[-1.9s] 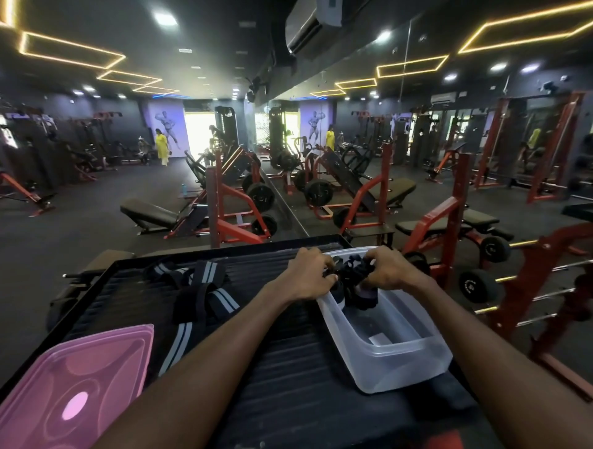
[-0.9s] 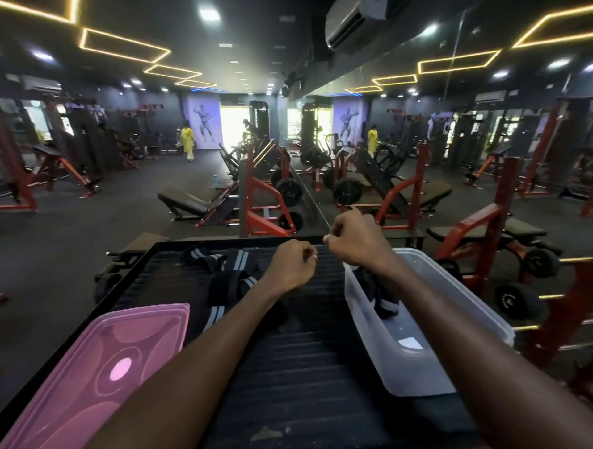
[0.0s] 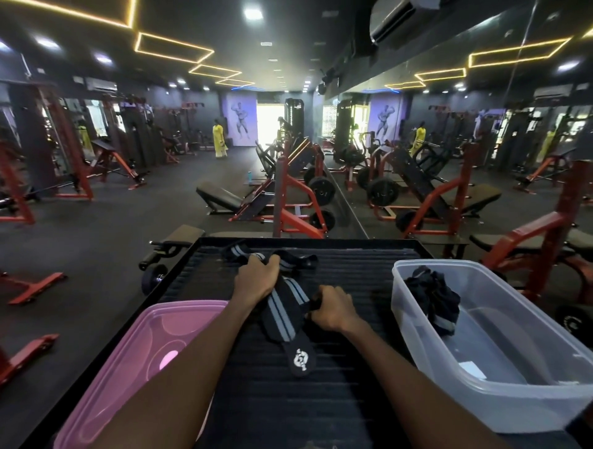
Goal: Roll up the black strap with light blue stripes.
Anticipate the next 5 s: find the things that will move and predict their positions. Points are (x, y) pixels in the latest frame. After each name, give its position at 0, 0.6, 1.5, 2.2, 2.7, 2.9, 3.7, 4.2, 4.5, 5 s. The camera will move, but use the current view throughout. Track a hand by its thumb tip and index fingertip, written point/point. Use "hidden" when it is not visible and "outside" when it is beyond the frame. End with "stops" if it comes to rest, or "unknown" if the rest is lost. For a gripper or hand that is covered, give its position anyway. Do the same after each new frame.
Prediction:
black strap with light blue stripes: (278, 268) (312, 283) (314, 335) (312, 345) (308, 347) (322, 352) (324, 356) (339, 345) (332, 370) (327, 361)
black strap with light blue stripes: (281, 310) (293, 307) (270, 269) (269, 270) (261, 270) (259, 271) (259, 278) stops
left hand: (274, 256)/(262, 264) (292, 273)/(307, 287) (300, 310)/(298, 306) (300, 313)/(307, 295) (298, 312)/(300, 299) (304, 315)/(299, 293) (299, 280)/(293, 305) (324, 293)/(325, 313) (322, 285)/(314, 312) (308, 271)/(310, 274)
right hand: (301, 310)/(310, 304) (349, 264)/(361, 261) (328, 267)/(326, 262) (335, 278)/(331, 275) (338, 284)/(330, 284) (328, 277)/(320, 278) (337, 280)/(329, 273) (338, 270)/(333, 263) (327, 290)/(322, 282) (322, 267)/(317, 276)

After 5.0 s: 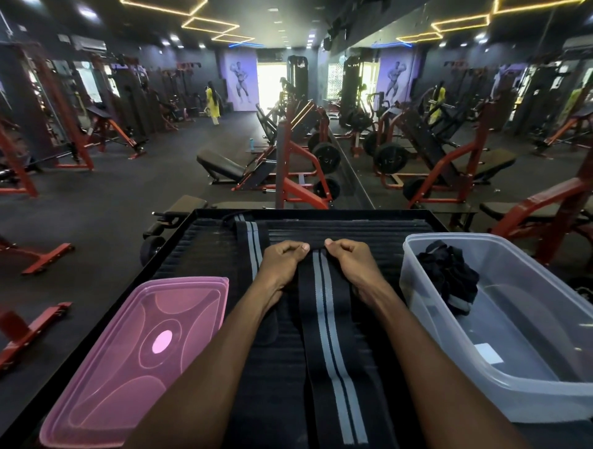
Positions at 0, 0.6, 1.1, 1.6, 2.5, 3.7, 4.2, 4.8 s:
black strap with light blue stripes: (330, 347) (326, 350) (329, 348) (326, 344) (324, 330) (323, 325) (321, 323) (318, 324)

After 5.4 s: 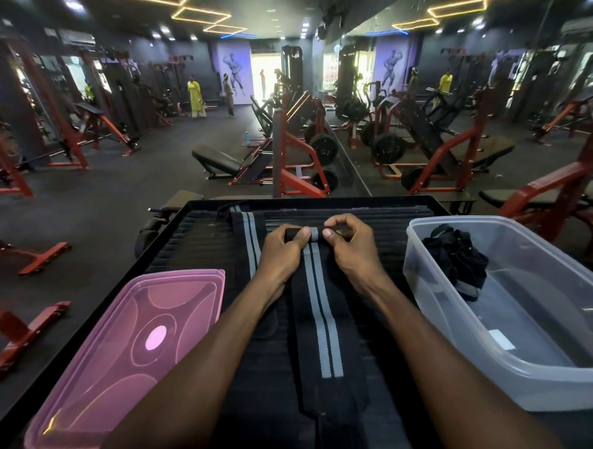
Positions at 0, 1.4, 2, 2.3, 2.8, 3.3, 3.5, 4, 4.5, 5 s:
black strap with light blue stripes: (322, 313) (315, 288) (315, 282) (319, 276) (318, 274) (317, 267) (318, 261) (317, 246) (321, 240) (321, 244)
left hand: (306, 227)/(310, 231) (312, 233)/(314, 237) (308, 233)/(312, 239) (310, 238)/(312, 236) (311, 240)/(312, 235) (311, 239)/(314, 234) (313, 231)/(317, 238) (312, 233)/(314, 240) (318, 238)/(316, 236) (315, 233)/(320, 235)
right hand: (325, 229)/(323, 226) (322, 242)/(320, 229) (319, 239)/(321, 228) (322, 240)/(324, 229) (321, 237)/(324, 230) (323, 233)/(323, 232) (323, 241)/(323, 230) (320, 247)/(321, 233) (323, 244)/(323, 232) (320, 241)/(322, 229)

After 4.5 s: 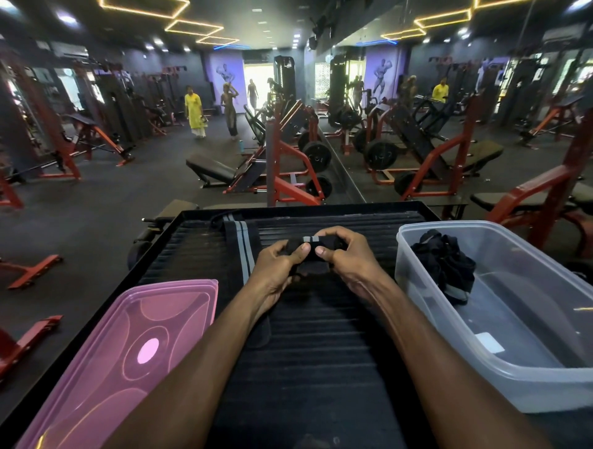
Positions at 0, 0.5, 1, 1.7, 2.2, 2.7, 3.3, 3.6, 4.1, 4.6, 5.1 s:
black strap with light blue stripes: (312, 248) (313, 251) (312, 249) (314, 250) (326, 247) (334, 253) hidden hidden hidden hidden hidden
black strap with light blue stripes: (245, 256) (245, 256) (245, 256) (245, 256) (245, 256) (252, 259) (280, 277) (296, 290) (286, 311) (296, 323) (292, 338)
left hand: (309, 246)/(308, 244) (306, 241)/(312, 242) (307, 249)/(308, 239) (309, 254)/(308, 237) (296, 258)/(285, 239) (266, 267)/(254, 250) (267, 250)/(271, 252) (275, 252)/(272, 256) (295, 248)/(309, 257) (285, 246)/(283, 244) (295, 239)/(294, 243)
right hand: (315, 252)/(315, 240) (312, 248)/(313, 236) (311, 248)/(315, 238) (311, 254)/(315, 238) (319, 259)/(329, 243) (324, 254)/(334, 241) (294, 262)/(292, 259) (297, 268)/(300, 264) (305, 250)/(304, 253) (299, 255)/(298, 257) (307, 238)/(304, 250)

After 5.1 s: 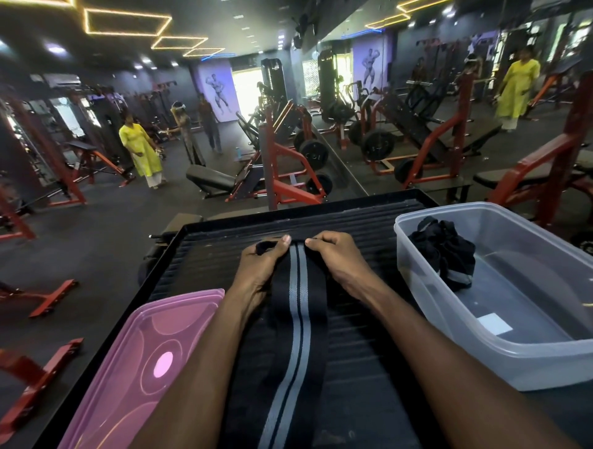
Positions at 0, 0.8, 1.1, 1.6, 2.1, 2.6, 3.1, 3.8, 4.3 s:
black strap with light blue stripes: (299, 338) (302, 341) (301, 342) (302, 344) (301, 341) (303, 339) (304, 336) (310, 331) (308, 328)
left hand: (295, 241)/(294, 245) (298, 251)/(298, 248) (297, 253)/(298, 251) (299, 254)/(296, 251) (296, 252)/(295, 250) (295, 250)/(295, 248) (298, 245)/(299, 247) (298, 250)/(298, 245) (301, 251)/(299, 245)
right hand: (306, 239)/(304, 251) (308, 249)/(304, 248) (299, 256)/(298, 252) (300, 253)/(299, 250) (300, 253)/(299, 247) (304, 251)/(302, 246) (306, 250)/(304, 245) (308, 245)/(305, 246) (307, 245)/(306, 245)

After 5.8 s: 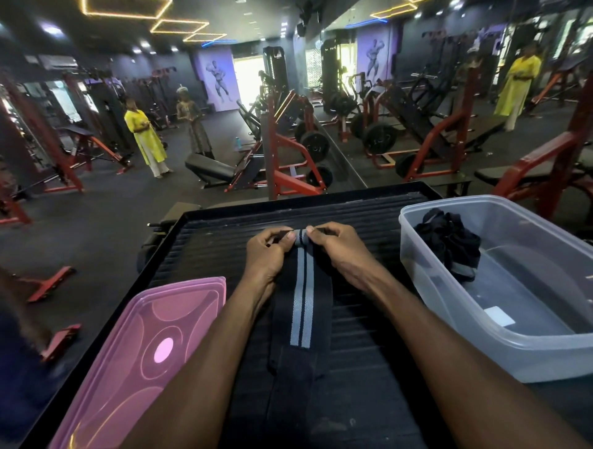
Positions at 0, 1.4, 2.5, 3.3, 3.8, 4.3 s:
black strap with light blue stripes: (302, 305) (312, 282) (314, 268) (302, 240) (305, 233) (308, 234)
right hand: (308, 232)/(306, 237) (314, 237)/(311, 226) (313, 234)/(312, 224) (307, 227)/(308, 224) (315, 241)/(310, 219) (313, 233)/(314, 220)

